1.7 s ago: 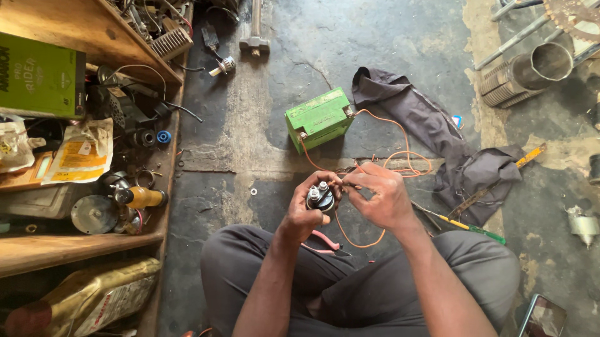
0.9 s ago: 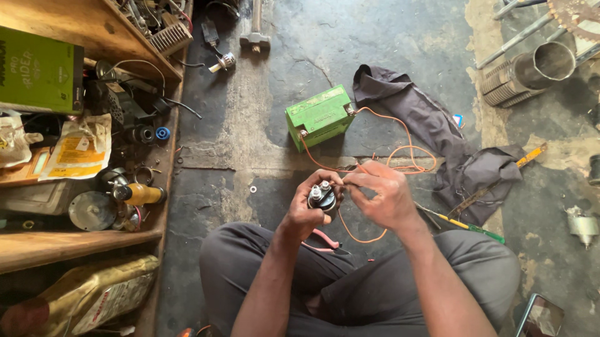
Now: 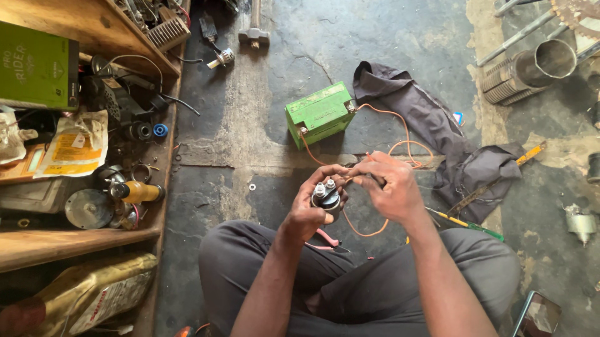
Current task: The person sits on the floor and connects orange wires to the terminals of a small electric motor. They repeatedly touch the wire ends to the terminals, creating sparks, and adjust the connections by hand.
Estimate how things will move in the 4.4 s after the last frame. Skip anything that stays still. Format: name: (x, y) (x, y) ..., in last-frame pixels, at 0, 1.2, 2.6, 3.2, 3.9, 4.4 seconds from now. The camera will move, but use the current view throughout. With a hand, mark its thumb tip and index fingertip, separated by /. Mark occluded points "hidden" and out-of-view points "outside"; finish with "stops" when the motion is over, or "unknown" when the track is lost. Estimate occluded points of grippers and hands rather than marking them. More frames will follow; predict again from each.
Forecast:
long looped orange wire: (407, 143) (401, 148) stops
left hand: (324, 220)/(343, 173) (336, 219)/(344, 178) (345, 207)/(332, 165) (332, 222)/(333, 171) (347, 221)/(340, 191) (353, 223)/(346, 187)
right hand: (357, 181)/(355, 170) (351, 182)/(352, 172) (352, 172)/(347, 165) (356, 182)/(354, 180) (350, 195)/(347, 191) (352, 194)/(346, 187)

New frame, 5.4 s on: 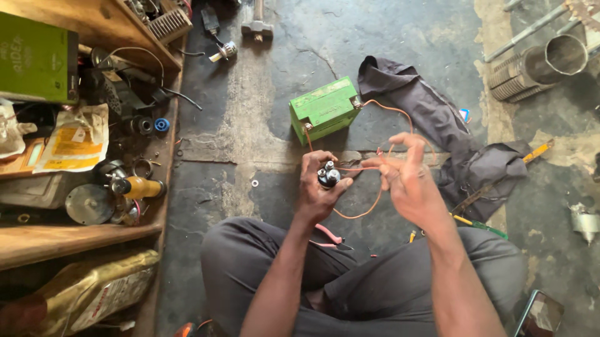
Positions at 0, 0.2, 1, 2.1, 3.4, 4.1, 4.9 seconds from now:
small black and silver motor: (328, 175) (331, 176) (336, 178) (342, 167) (337, 160) stops
long looped orange wire: (386, 154) (404, 143) (408, 150) (415, 145) (405, 131) stops
short orange wire: (351, 169) (350, 169) (316, 154) (363, 155) (317, 136) stops
left hand: (350, 180)/(332, 158) (353, 180)/(335, 157) (354, 181)/(338, 160) (362, 166)/(342, 152) (347, 158)/(330, 146) stops
right hand: (383, 162)/(392, 144) (364, 178)/(365, 173) (363, 175)/(358, 170) (380, 170)/(373, 164) (349, 164)/(346, 156) (346, 164)/(346, 161) (342, 165)/(345, 165)

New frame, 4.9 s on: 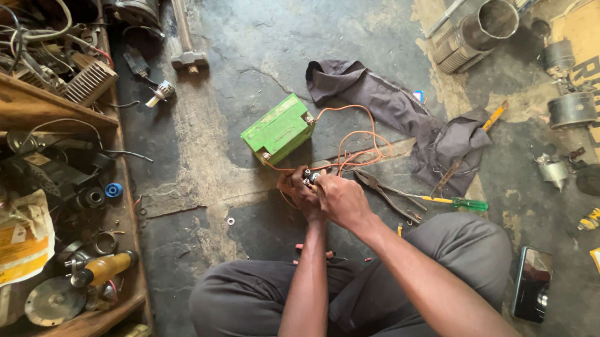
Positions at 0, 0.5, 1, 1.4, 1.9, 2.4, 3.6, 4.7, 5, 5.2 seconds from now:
short orange wire: (286, 169) (285, 169) (287, 168) (287, 169) (286, 167) (285, 167) (278, 173) (280, 188) stops
right hand: (319, 187)/(321, 185) (319, 186)/(320, 183) (325, 182)/(328, 176) (325, 183)/(326, 180) (328, 174)/(329, 170) (326, 172)/(329, 170) (330, 179)/(332, 176) (332, 172)/(333, 170) stops

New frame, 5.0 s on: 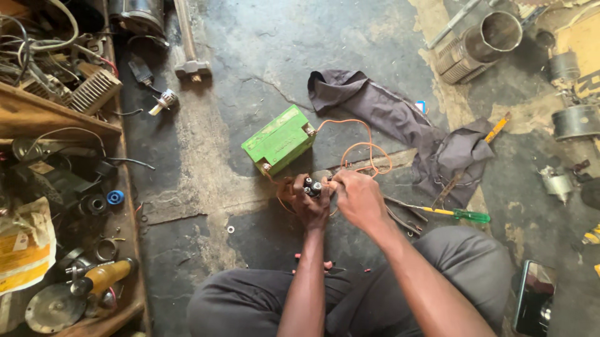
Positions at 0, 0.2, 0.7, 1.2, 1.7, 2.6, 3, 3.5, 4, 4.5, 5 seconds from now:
right hand: (335, 183)/(334, 181) (332, 185)/(334, 184) (333, 182)/(335, 181) (324, 196)/(324, 188) (328, 192)/(323, 185) (327, 191)/(329, 177) (329, 191)/(328, 184) stops

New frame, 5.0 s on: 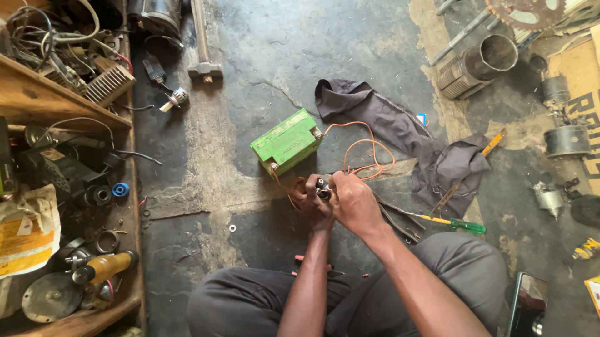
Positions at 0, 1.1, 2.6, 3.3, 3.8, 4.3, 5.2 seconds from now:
right hand: (336, 192)/(335, 185) (336, 191)/(336, 185) (338, 194)/(338, 194) (337, 189)/(334, 195) (339, 188)/(337, 195) stops

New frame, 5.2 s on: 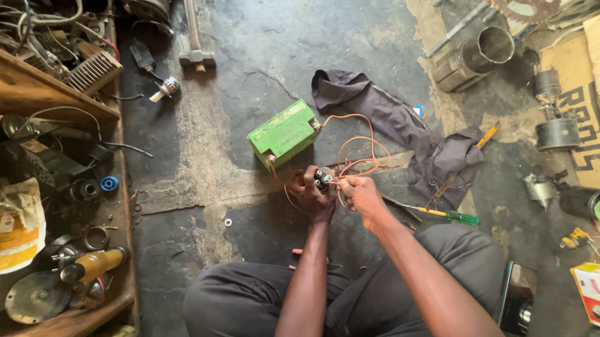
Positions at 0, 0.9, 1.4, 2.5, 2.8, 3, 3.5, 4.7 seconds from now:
small black and silver motor: (322, 179) (322, 179) (320, 180) (319, 178) (318, 179) (313, 179) (290, 191) (259, 225)
long looped orange wire: (371, 140) (373, 142) (372, 145) (380, 147) (379, 146) (380, 146) (390, 171) (377, 181)
short orange wire: (286, 192) (288, 190) (288, 192) (316, 191) (318, 190) (358, 210) (336, 218) (336, 218)
left hand: (336, 176)/(313, 167) (334, 177)/(312, 166) (331, 173)/(311, 167) (335, 171)/(311, 166) (335, 173)/(310, 168) (330, 171)/(305, 167) (311, 186)/(287, 176) (279, 214)/(251, 208)
right hand: (340, 183)/(336, 189) (338, 175)/(341, 183) (330, 183)/(335, 184) (340, 180)/(342, 183) (354, 177)/(349, 181) (359, 184)/(350, 189) (373, 256)/(377, 220) (538, 291)/(526, 305)

